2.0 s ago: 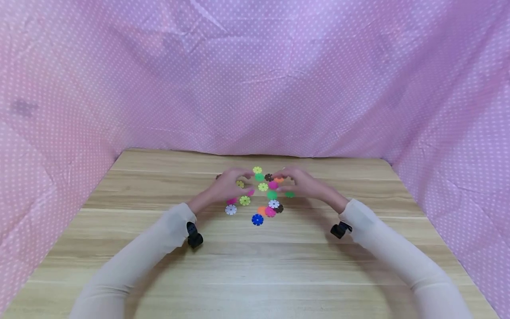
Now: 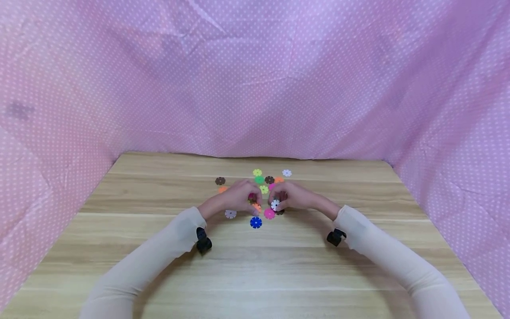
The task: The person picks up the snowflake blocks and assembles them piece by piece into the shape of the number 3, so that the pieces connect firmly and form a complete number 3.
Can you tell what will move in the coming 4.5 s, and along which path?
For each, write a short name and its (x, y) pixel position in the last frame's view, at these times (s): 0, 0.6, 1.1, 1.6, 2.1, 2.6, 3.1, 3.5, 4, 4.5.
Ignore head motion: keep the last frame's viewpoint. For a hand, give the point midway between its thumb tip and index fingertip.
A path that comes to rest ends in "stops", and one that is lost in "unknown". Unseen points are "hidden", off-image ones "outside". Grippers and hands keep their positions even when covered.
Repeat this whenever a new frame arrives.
orange snowflake block: (257, 206) (254, 190) (256, 174) (256, 174) (257, 171) (259, 171) (259, 172) (257, 173) (253, 172) (251, 173)
white snowflake block: (275, 205) (274, 189) (268, 176) (268, 173) (268, 172) (268, 172) (268, 173) (265, 175) (261, 173) (260, 174)
left hand: (257, 212) (255, 190) (253, 171) (256, 172) (256, 171) (256, 172) (257, 173) (256, 174) (250, 172) (250, 172)
right hand: (271, 209) (271, 189) (267, 175) (268, 172) (267, 171) (267, 173) (267, 174) (264, 176) (270, 186) (274, 212)

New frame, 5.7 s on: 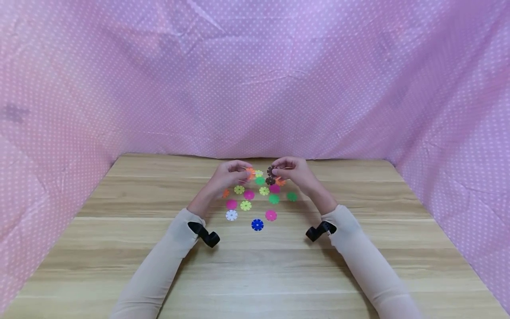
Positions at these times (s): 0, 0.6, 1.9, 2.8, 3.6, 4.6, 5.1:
orange snowflake block: (250, 174) (251, 175) (252, 173) (252, 173) (253, 174) (250, 187) (248, 184)
brown snowflake block: (272, 171) (271, 172) (269, 173) (270, 173) (267, 174) (265, 176) (261, 173)
left hand: (248, 171) (249, 172) (253, 173) (254, 173) (257, 176) (256, 179) (253, 176)
right hand: (271, 170) (271, 172) (269, 172) (269, 172) (267, 173) (269, 179) (269, 201)

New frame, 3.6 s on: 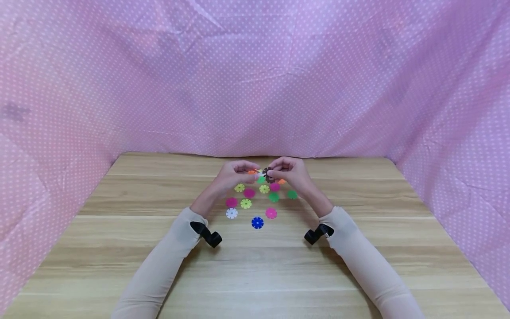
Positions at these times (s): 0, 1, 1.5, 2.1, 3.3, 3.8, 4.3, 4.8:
orange snowflake block: (253, 172) (250, 185) (248, 182) (247, 182) (247, 179) (247, 178) (247, 181) (239, 170)
brown snowflake block: (267, 172) (264, 174) (261, 171) (260, 169) (259, 167) stops
pink snowflake block: (271, 214) (271, 214) (271, 214) (271, 213) (272, 170) (270, 168) stops
right hand: (267, 170) (269, 177) (269, 198) (269, 216) (271, 170) (270, 169) (267, 169) (263, 169)

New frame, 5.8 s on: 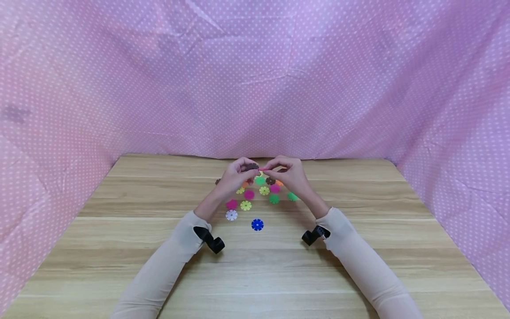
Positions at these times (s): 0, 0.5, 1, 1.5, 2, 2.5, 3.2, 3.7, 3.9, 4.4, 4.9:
pink snowflake block: (264, 170) (264, 170) (264, 170) (265, 171) (263, 169) (263, 172) (252, 165) (251, 166) (251, 166) (251, 167) (253, 171)
blue snowflake block: (257, 224) (257, 224) (257, 224) (257, 224) (257, 224) (257, 224) (257, 224) (257, 224) (256, 225) (263, 204) (269, 181)
left hand: (256, 169) (251, 167) (253, 169) (253, 169) (254, 166) (254, 167) (244, 164) stops
right hand: (263, 171) (263, 170) (262, 171) (262, 172) (261, 171) (261, 172) (261, 191) (253, 224) (251, 229) (259, 206) (266, 180)

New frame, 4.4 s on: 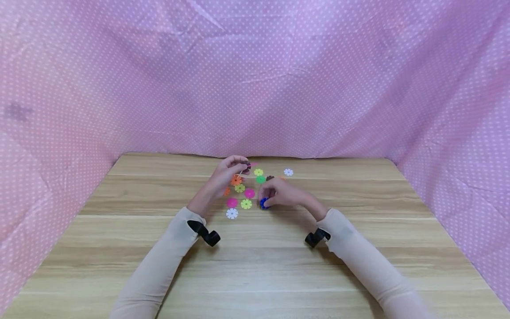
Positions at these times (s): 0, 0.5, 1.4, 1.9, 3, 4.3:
brown snowflake block: (247, 167) (249, 170) (252, 173) (255, 174) hidden hidden
pink snowflake block: (252, 166) (254, 170) (259, 172) (261, 172) (263, 171) (257, 167)
blue snowflake block: (264, 203) (269, 180) (271, 172) (270, 172) (271, 170) (264, 165)
left hand: (245, 164) (247, 165) (251, 168) (254, 169) (259, 168) (253, 165)
right hand: (260, 205) (267, 179) (270, 170) (270, 170) (272, 169) (274, 173)

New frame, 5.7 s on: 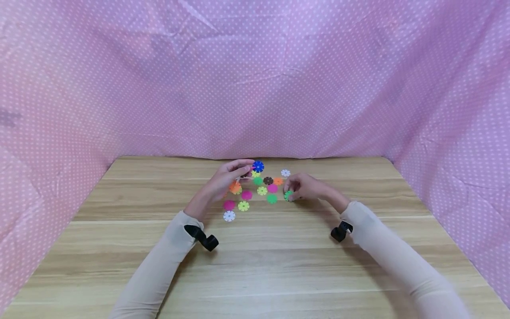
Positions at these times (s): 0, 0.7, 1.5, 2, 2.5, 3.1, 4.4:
orange snowflake block: (235, 188) (236, 188) (239, 192) (237, 198) (238, 204) (239, 204) (235, 202)
white snowflake block: (240, 180) (240, 180) (242, 183) (239, 188) (239, 194) (240, 195) (236, 192)
brown snowflake block: (246, 175) (246, 175) (247, 178) (244, 183) (242, 187) (243, 188) (237, 185)
blue snowflake block: (258, 167) (258, 166) (259, 168) (256, 172) (254, 175) (254, 174) (249, 171)
green snowflake block: (288, 195) (268, 171) (268, 170) (265, 174) (264, 176) (263, 175) (256, 172)
right hand: (286, 197) (269, 171) (269, 172) (265, 176) stops

